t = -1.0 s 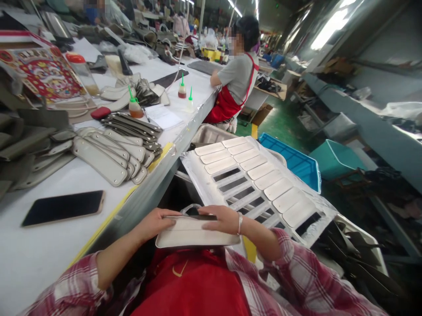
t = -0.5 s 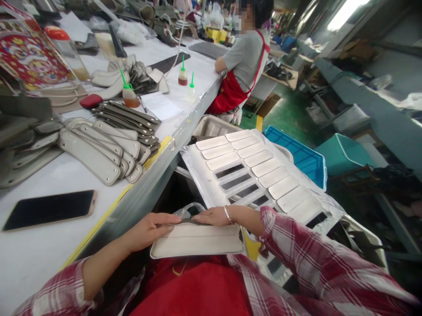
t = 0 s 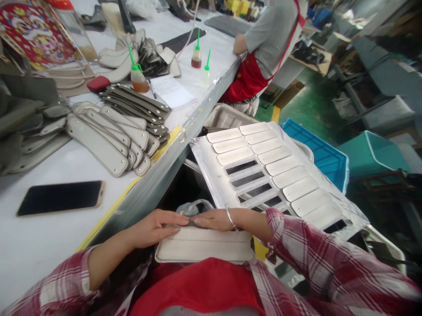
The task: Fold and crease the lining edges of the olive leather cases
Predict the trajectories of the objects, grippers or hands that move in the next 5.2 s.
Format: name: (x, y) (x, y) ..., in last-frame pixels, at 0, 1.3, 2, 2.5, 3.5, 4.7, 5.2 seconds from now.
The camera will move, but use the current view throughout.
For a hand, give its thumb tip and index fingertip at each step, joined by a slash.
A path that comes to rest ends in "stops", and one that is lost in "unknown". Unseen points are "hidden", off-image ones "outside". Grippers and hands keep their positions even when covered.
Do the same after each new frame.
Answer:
olive leather case with white lining: (204, 243) (208, 241) (215, 243) (208, 247) (209, 250) (206, 241) (205, 240)
left hand: (178, 229)/(189, 224) (178, 233)/(182, 224) (188, 244)/(189, 227) (238, 272)/(236, 268) (237, 261)/(233, 265) (234, 256)/(231, 257) (220, 254)/(215, 258)
right hand: (195, 222)/(189, 223) (207, 223)/(196, 222) (202, 224)/(194, 218) (261, 275)/(258, 267) (256, 267)/(254, 268) (242, 251)/(236, 263) (239, 249)/(232, 261)

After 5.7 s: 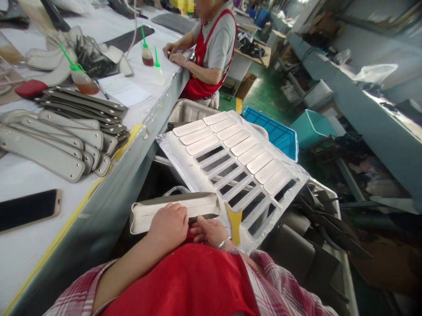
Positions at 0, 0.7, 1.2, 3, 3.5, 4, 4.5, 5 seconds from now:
olive leather case with white lining: (175, 212) (175, 210) (174, 210) (166, 210) (171, 210) (183, 215) (181, 213) (179, 217)
left hand: (186, 215)/(183, 221) (165, 222)/(163, 227) (166, 218)/(162, 224) (127, 227)/(124, 228) (126, 228)/(129, 221) (178, 224)/(180, 197) (195, 226)/(198, 199) (205, 223)/(203, 198)
right hand: (198, 216)/(193, 226) (186, 215)/(179, 228) (180, 214)/(173, 228) (146, 222)/(134, 239) (137, 225)/(127, 243) (221, 225)/(214, 235) (238, 232)/(243, 225) (236, 228)/(242, 223)

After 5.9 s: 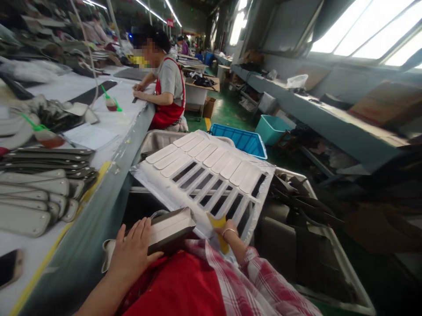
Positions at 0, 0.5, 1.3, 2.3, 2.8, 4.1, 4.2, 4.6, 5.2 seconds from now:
olive leather case with white lining: (152, 237) (148, 237) (152, 233) (152, 228) (155, 228) (150, 232) (149, 232) (153, 234) (155, 236)
yellow plastic creasing scraper: (220, 230) (219, 225) (217, 215) (201, 208) (199, 206) (193, 207) (190, 204) (189, 195) (193, 207)
left hand: (158, 246)/(149, 220) (140, 255)/(133, 230) (173, 246)/(169, 212) (183, 195)/(192, 208) (177, 188)/(191, 211) unknown

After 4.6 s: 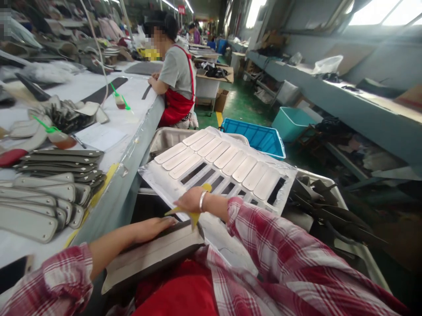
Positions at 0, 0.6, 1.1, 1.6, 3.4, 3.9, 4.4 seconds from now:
yellow plastic creasing scraper: (196, 205) (200, 218) (203, 214) (236, 267) hidden hidden (208, 227)
left hand: (175, 219)/(178, 225) (186, 213)/(187, 220) (185, 245)/(176, 210) (196, 247)/(191, 216) (193, 248)/(203, 233) (193, 244)/(202, 231) (194, 248)/(203, 234)
right hand: (175, 206)/(185, 207) (181, 211)/(189, 213) (196, 208)/(194, 204) (222, 250)/(224, 257) unknown

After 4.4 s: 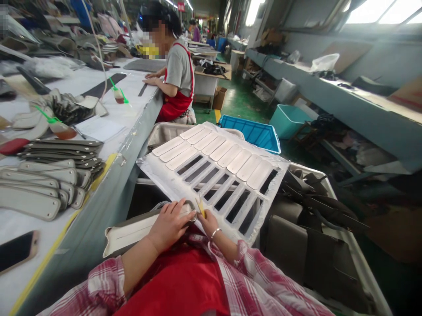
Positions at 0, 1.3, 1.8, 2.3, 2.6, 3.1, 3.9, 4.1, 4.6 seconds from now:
yellow plastic creasing scraper: (202, 210) (203, 235) (214, 229) (201, 218) (203, 218) (199, 219) (200, 217) (199, 216) (192, 214)
left hand: (187, 224)/(196, 212) (184, 224)/(187, 211) (184, 228)/(185, 222) (183, 224)/(185, 223) (182, 223)/(184, 221) (181, 226)/(183, 222) (193, 224)/(185, 197) stops
right hand: (198, 213)/(200, 213) (198, 236)/(195, 237) (208, 230)/(207, 230) (198, 220)/(204, 225) (198, 219)/(202, 225) (195, 217)/(201, 226) (194, 216)/(199, 226) (193, 215)/(199, 225) (186, 213)/(193, 224)

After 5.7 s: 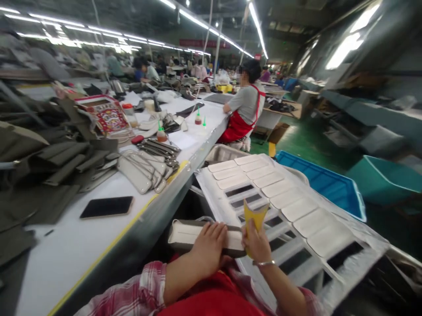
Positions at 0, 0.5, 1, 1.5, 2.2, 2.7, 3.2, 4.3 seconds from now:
olive leather case with white lining: (206, 238) (205, 237) (197, 229) (198, 226) (207, 236) (208, 237) (208, 236) (201, 230)
yellow plastic creasing scraper: (254, 223) (225, 219) (194, 202) (175, 209) (175, 207) (177, 207) (179, 207) (190, 212)
left hand: (229, 258)/(226, 229) (168, 223)/(175, 219) (164, 219)/(176, 211) (161, 206)/(175, 216) (166, 221)/(176, 228) (168, 224)/(176, 231) (170, 222)/(179, 228) (179, 212)/(183, 222)
right hand: (250, 217)/(242, 227) (226, 222)/(223, 214) (178, 199)/(188, 202) (161, 215)/(170, 213) (164, 219)/(170, 218) (163, 221)/(171, 219) (161, 222)/(171, 219) (168, 212)/(179, 217)

